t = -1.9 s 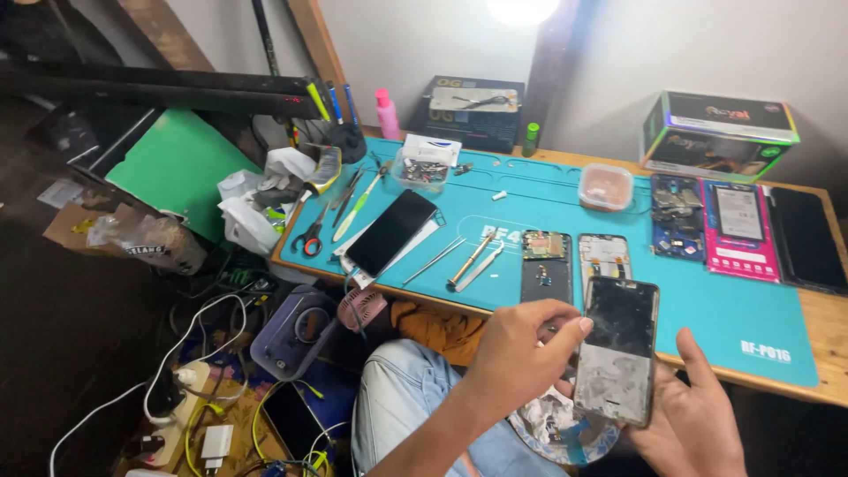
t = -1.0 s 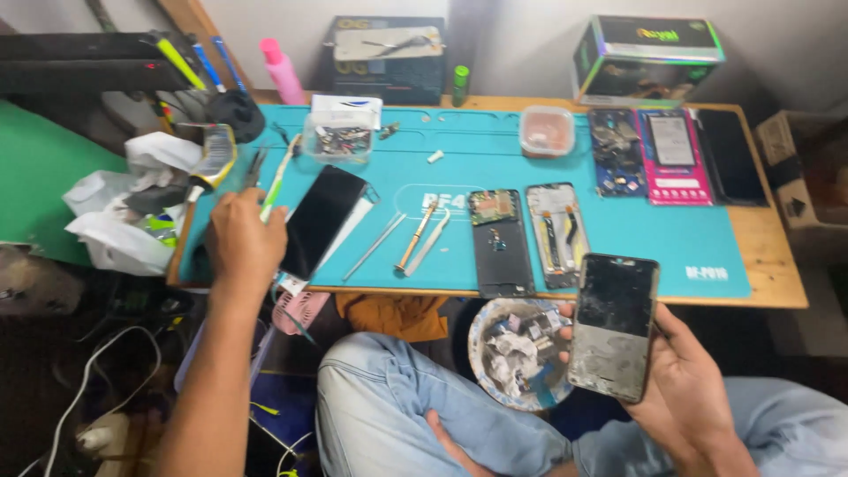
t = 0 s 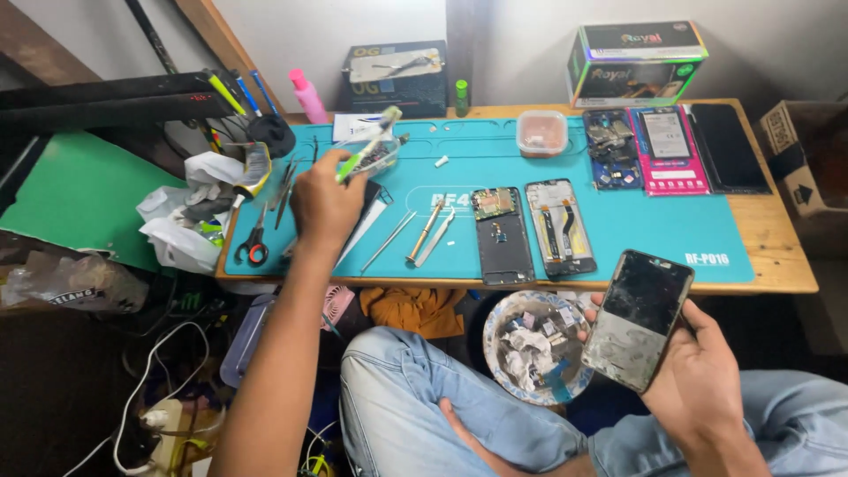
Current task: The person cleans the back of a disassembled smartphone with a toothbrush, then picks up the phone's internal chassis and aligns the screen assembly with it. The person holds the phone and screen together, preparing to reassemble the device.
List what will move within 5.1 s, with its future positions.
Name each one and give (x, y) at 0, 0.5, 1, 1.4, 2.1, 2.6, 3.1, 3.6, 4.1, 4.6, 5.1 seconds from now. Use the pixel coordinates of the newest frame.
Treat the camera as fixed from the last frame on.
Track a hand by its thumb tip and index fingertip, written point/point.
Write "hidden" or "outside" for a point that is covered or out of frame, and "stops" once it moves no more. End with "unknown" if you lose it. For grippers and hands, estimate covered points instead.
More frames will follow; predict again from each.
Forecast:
black and grey phone chassis: (636, 319) (646, 296) (633, 304) (663, 331) (684, 308) (659, 299) (626, 318) (631, 321) (627, 328) (634, 310) (599, 318)
green and white toothbrush: (360, 150) (354, 148) (576, 303) (615, 351) (600, 339) (574, 349) (609, 379) (601, 355) (616, 320) (595, 344) (611, 326)
left hand: (361, 173)/(352, 160) (336, 173)/(344, 169) (554, 326)/(566, 312) (586, 369)/(597, 346) (572, 354)/(585, 331) (551, 365)/(564, 344) (586, 396)/(599, 376) (578, 370)/(590, 348) (584, 337)/(601, 313) (560, 367)/(574, 339) (577, 346)/(590, 324)
right hand: (681, 296)/(621, 275) (692, 272)/(633, 249) (675, 279)/(617, 265) (716, 320)/(658, 287) (733, 298)/(675, 267) (708, 295)/(654, 267) (673, 312)/(610, 287) (675, 313)/(615, 294) (668, 307)/(619, 288) (681, 304)/(625, 275) (641, 303)/(578, 288)

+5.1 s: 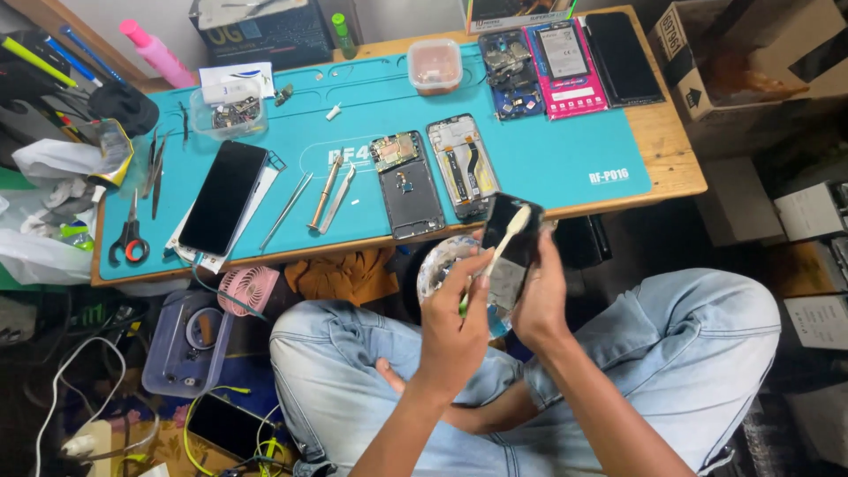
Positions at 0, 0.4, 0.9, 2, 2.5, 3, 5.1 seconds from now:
black and grey phone chassis: (507, 249) (504, 242) (554, 211) (550, 219) (516, 207) (519, 238) (384, 319)
green and white toothbrush: (494, 257) (513, 263) (477, 307) (478, 313) (460, 307) (458, 307) outside
left hand: (482, 281)/(492, 258) (495, 286)/(511, 269) (466, 323)/(482, 307) (457, 333)/(479, 310) (456, 329)/(460, 301) (445, 333)/(454, 302) outside
right hand: (543, 228)/(485, 223) (543, 223)/(477, 224) (596, 195)/(543, 178) (614, 217)/(533, 186) (562, 186)/(485, 184) (563, 215)/(503, 201) (350, 248)/(322, 252)

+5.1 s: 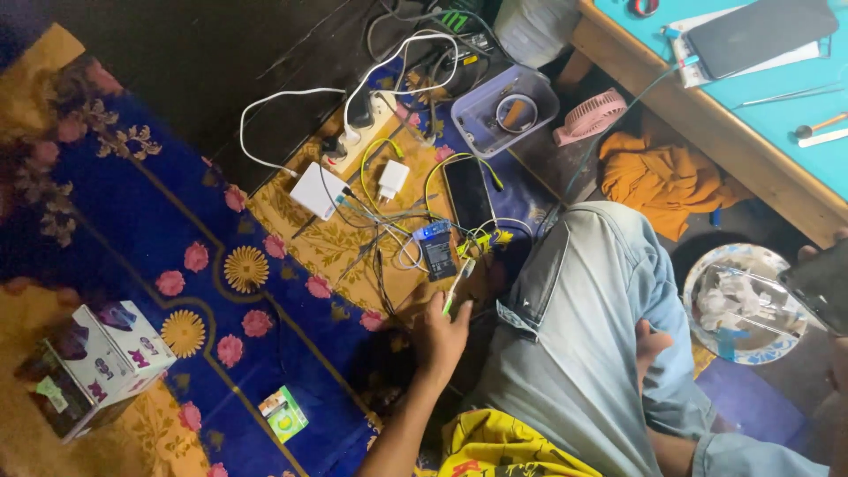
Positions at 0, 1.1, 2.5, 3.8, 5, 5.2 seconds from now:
black and grey phone chassis: (822, 285) outside outside outside outside outside
green and white toothbrush: (454, 289) outside outside outside outside outside
left hand: (467, 304)/(454, 305) outside outside outside outside outside

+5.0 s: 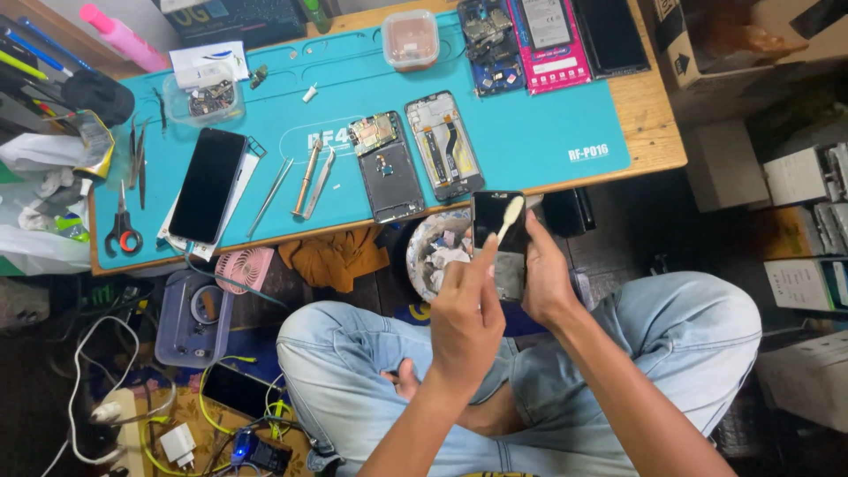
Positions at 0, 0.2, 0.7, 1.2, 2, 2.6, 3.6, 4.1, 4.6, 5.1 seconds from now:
black and grey phone chassis: (504, 246) (504, 253) (506, 252) (495, 263) (511, 261) (512, 261) (504, 257) (523, 267) (530, 249) (509, 260)
green and white toothbrush: (498, 241) (504, 248) (502, 251) (484, 214) (476, 253) (488, 257) (458, 244) (456, 259) (470, 285) (486, 254)
left hand: (482, 270)/(491, 237) (490, 278)/(500, 247) (486, 282)/(497, 251) (496, 239)/(494, 243) (462, 284)/(477, 251) (473, 286)/(491, 251) (441, 275)/(462, 240) (438, 289)/(463, 256) (457, 306)/(480, 276) (479, 277)/(489, 243)
right hand: (529, 205)/(504, 205) (532, 211)/(506, 211) (533, 219)/(512, 217) (513, 228)/(488, 229) (542, 220)/(513, 219) (541, 223)/(505, 227) (523, 216)/(488, 221) (543, 220)/(518, 230) (566, 231)/(554, 227) (539, 230)/(519, 221)

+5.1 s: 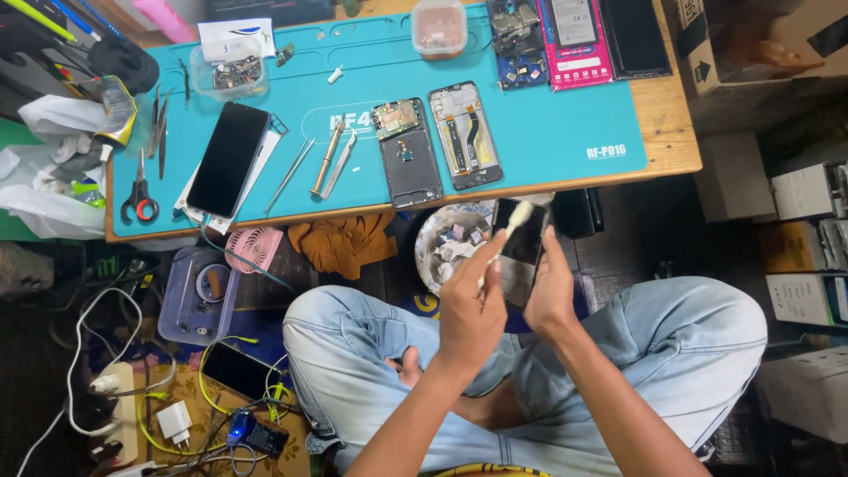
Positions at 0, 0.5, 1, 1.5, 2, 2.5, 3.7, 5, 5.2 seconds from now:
black and grey phone chassis: (518, 253) (554, 217) (550, 218) (578, 197) (469, 266) (461, 261) (543, 137) stops
green and white toothbrush: (502, 241) (489, 285) (485, 270) (474, 265) (425, 296) (446, 281) (348, 219) (158, 170) (158, 170)
left hand: (493, 264)/(506, 230) (477, 306)/(492, 274) (470, 295)/(489, 262) (461, 292)/(474, 263) (433, 281)/(443, 271) (450, 264)/(460, 262) (341, 242)/(347, 225) (423, 269)/(414, 267) (401, 269)/(400, 258)
right hand: (551, 225)/(530, 216) (600, 199)/(546, 179) (593, 198)/(533, 187) (617, 182)/(564, 175) (477, 260)/(465, 226) (460, 269)/(455, 235) (536, 118)/(563, 92) (601, 248)/(599, 228) (638, 266)/(633, 242)

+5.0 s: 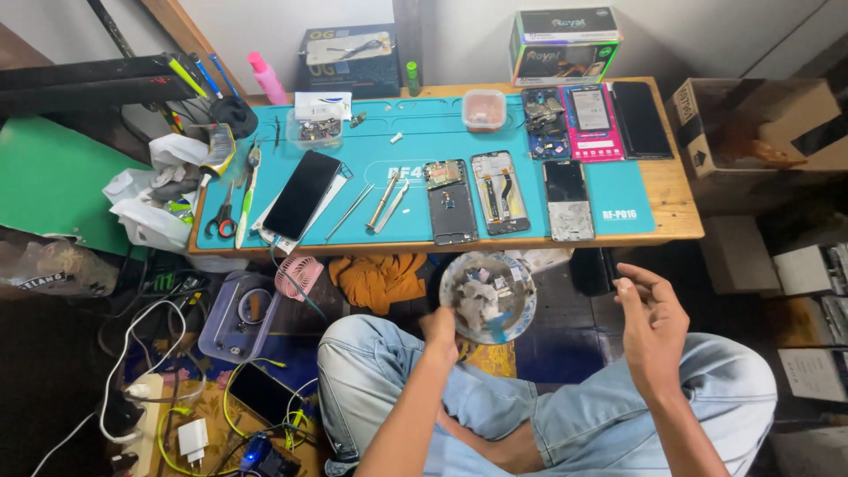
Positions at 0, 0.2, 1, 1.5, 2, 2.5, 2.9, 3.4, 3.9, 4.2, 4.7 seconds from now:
blue-rimmed bowl of scraps: (486, 295) (480, 286) (483, 283) (483, 283) (483, 283) (489, 283) (481, 289) (490, 285) stops
left hand: (452, 308)/(442, 308) (434, 303)/(432, 295) (512, 372)/(516, 353) (448, 296)/(452, 285) (411, 268)/(412, 260) (472, 281)/(466, 299) (457, 281)/(453, 289) (464, 282)/(460, 267) (341, 348)/(343, 343) (244, 445)/(245, 440) (251, 426)/(249, 424)
right hand: (624, 283)/(622, 268) (658, 297)/(652, 279) (734, 302)/(725, 257) (544, 164)/(545, 169) (620, 99)/(603, 119) (645, 147)/(651, 187) (568, 221)/(569, 239) unknown

